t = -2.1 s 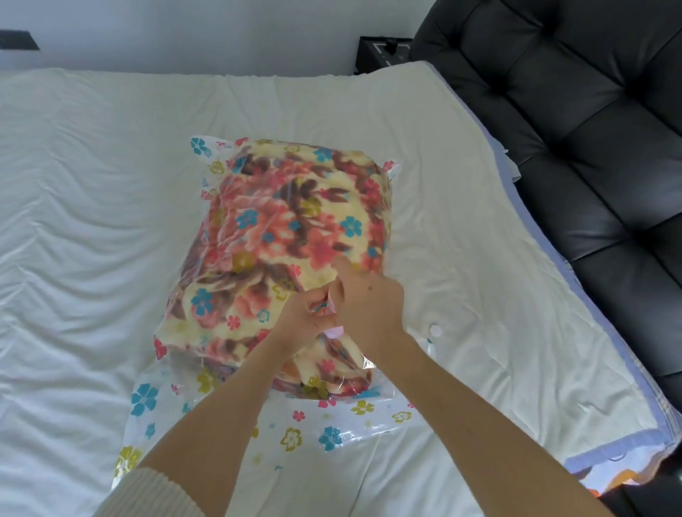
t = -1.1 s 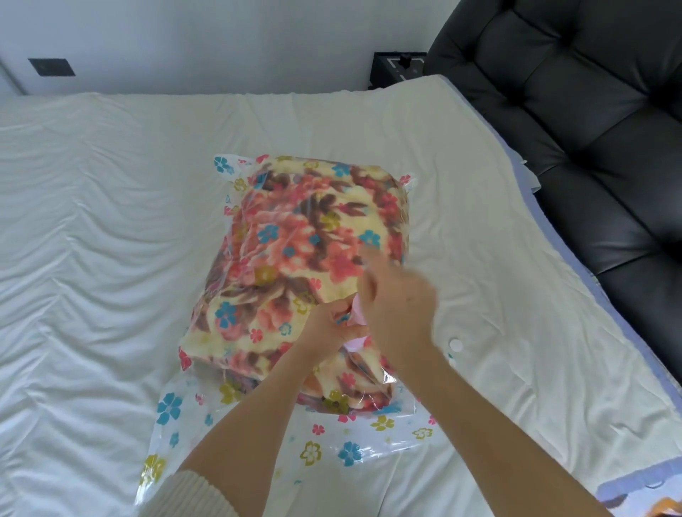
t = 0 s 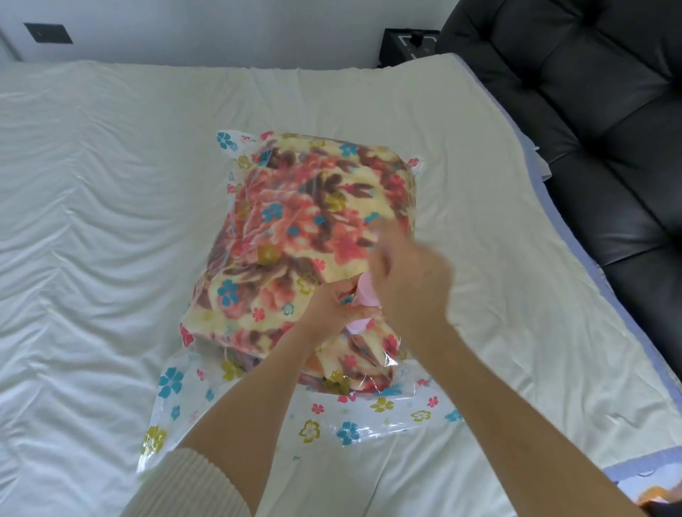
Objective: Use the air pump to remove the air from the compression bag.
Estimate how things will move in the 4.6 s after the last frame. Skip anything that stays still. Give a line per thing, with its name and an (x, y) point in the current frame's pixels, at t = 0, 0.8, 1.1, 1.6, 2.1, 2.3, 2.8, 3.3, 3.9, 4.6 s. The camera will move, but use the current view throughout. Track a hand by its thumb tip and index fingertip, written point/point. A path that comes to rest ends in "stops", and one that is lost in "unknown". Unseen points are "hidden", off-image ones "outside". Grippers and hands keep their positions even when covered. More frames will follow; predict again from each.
pink hand air pump: (367, 290) (360, 297) (382, 288) (361, 299) (375, 286) (367, 298) (372, 294) (383, 288) (364, 300) (364, 292)
right hand: (381, 254)/(372, 241) (381, 263)/(371, 253) (412, 237)/(403, 222) (377, 275)/(371, 264) (403, 214)/(395, 207) (387, 274)/(379, 259) (406, 260)/(398, 257) (441, 204)/(426, 190) (396, 269)/(396, 259) (382, 266)/(377, 252)

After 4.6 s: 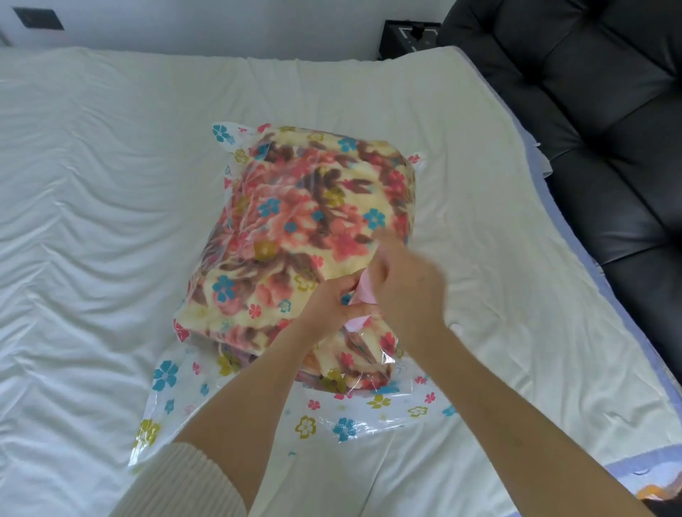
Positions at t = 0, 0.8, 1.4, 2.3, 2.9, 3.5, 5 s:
pink hand air pump: (363, 290) (363, 289) (378, 285) (360, 291) (372, 283) (363, 290) (360, 299)
right hand: (383, 263)/(378, 248) (382, 268)/(375, 254) (408, 244)/(396, 230) (391, 262)/(386, 258) (415, 192)/(398, 189) (382, 253)/(372, 253) (382, 278)/(380, 264)

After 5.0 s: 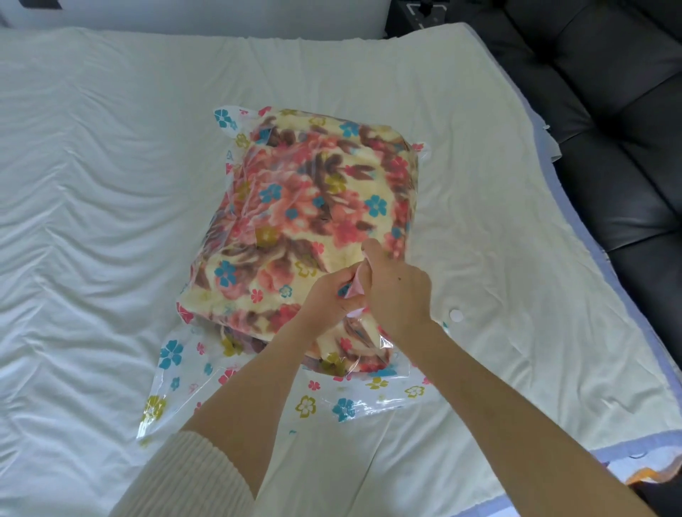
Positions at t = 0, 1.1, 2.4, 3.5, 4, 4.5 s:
pink hand air pump: (357, 284) (366, 281) (370, 284) (385, 273) (363, 283) (381, 268)
left hand: (366, 301)/(369, 289) (381, 291)/(378, 285) (380, 300)/(388, 278) (381, 299)/(385, 270) (375, 299)/(379, 281) (383, 292)/(382, 265)
right hand: (378, 262)/(377, 249) (377, 255)/(376, 250) (390, 252)/(380, 238) (423, 219)/(414, 210) unknown

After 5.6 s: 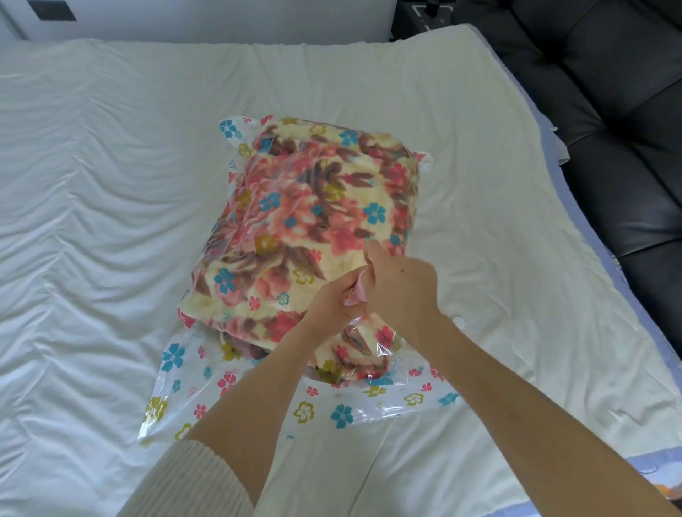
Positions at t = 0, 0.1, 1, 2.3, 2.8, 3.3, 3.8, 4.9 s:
pink hand air pump: (358, 290) (370, 279) (369, 280) (370, 287) (375, 285) (368, 276) (374, 287) (363, 292)
left hand: (376, 305)/(371, 286) (376, 302)/(375, 273) (375, 305)/(376, 273) (367, 305)/(373, 267) (395, 279)/(395, 258) (387, 241)/(371, 239) (382, 259)/(368, 260) (357, 257)/(350, 266)
right hand: (378, 253)/(372, 256) (400, 214)/(391, 215) (426, 201)/(413, 182) (376, 275)/(375, 283) (359, 277)/(369, 267) (342, 285)/(357, 271) (348, 291)/(362, 283) (340, 304)/(352, 288)

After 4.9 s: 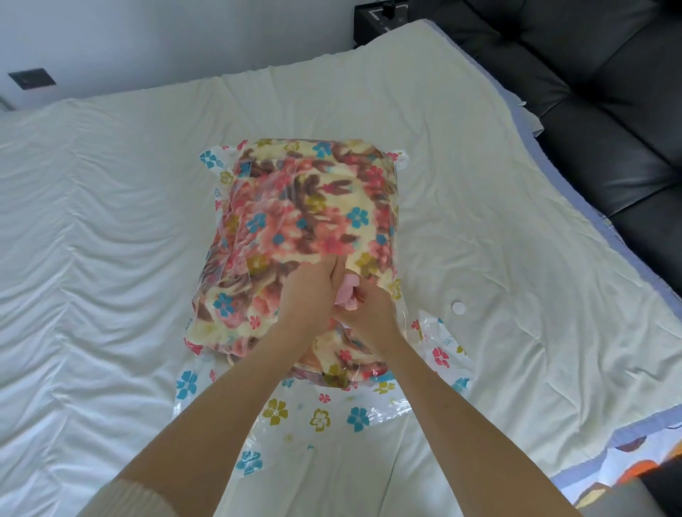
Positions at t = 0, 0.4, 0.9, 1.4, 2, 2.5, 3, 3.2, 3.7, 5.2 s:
pink hand air pump: (347, 292) (346, 290) (354, 284) (366, 295) (372, 293) (422, 230) (400, 250) (389, 271) (411, 223) (370, 299)
left hand: (334, 259)/(330, 269) (331, 264)/(330, 278) (344, 188)/(339, 223) (359, 195)/(353, 223) (363, 245)/(366, 260) (388, 186)/(381, 216) (378, 213)/(371, 239) (378, 231)/(373, 252) (386, 166)/(374, 207) (353, 247)/(353, 268)
right hand: (329, 307)/(336, 289) (328, 305)/(333, 287) (329, 302)/(335, 280) (342, 303)/(349, 292) (345, 311)/(353, 295) (353, 314)/(366, 303) (345, 306)/(350, 288) (354, 309)/(366, 299) (345, 306)/(353, 288) (342, 313)/(348, 297)

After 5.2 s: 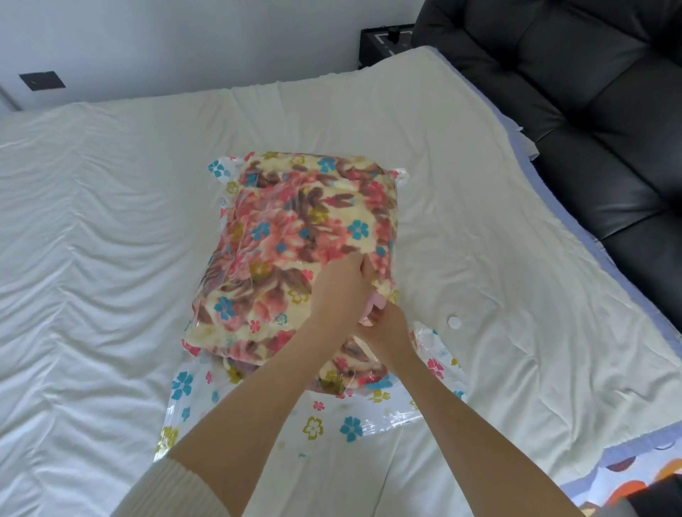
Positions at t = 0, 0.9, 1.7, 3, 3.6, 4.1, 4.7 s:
pink hand air pump: (372, 307) (406, 265) (400, 260) (404, 258) (372, 302) (369, 302) (364, 303)
left hand: (357, 256)/(357, 276) (381, 216)/(364, 263) (368, 225)/(367, 259) (367, 226)/(364, 275) (348, 287)/(345, 259) unknown

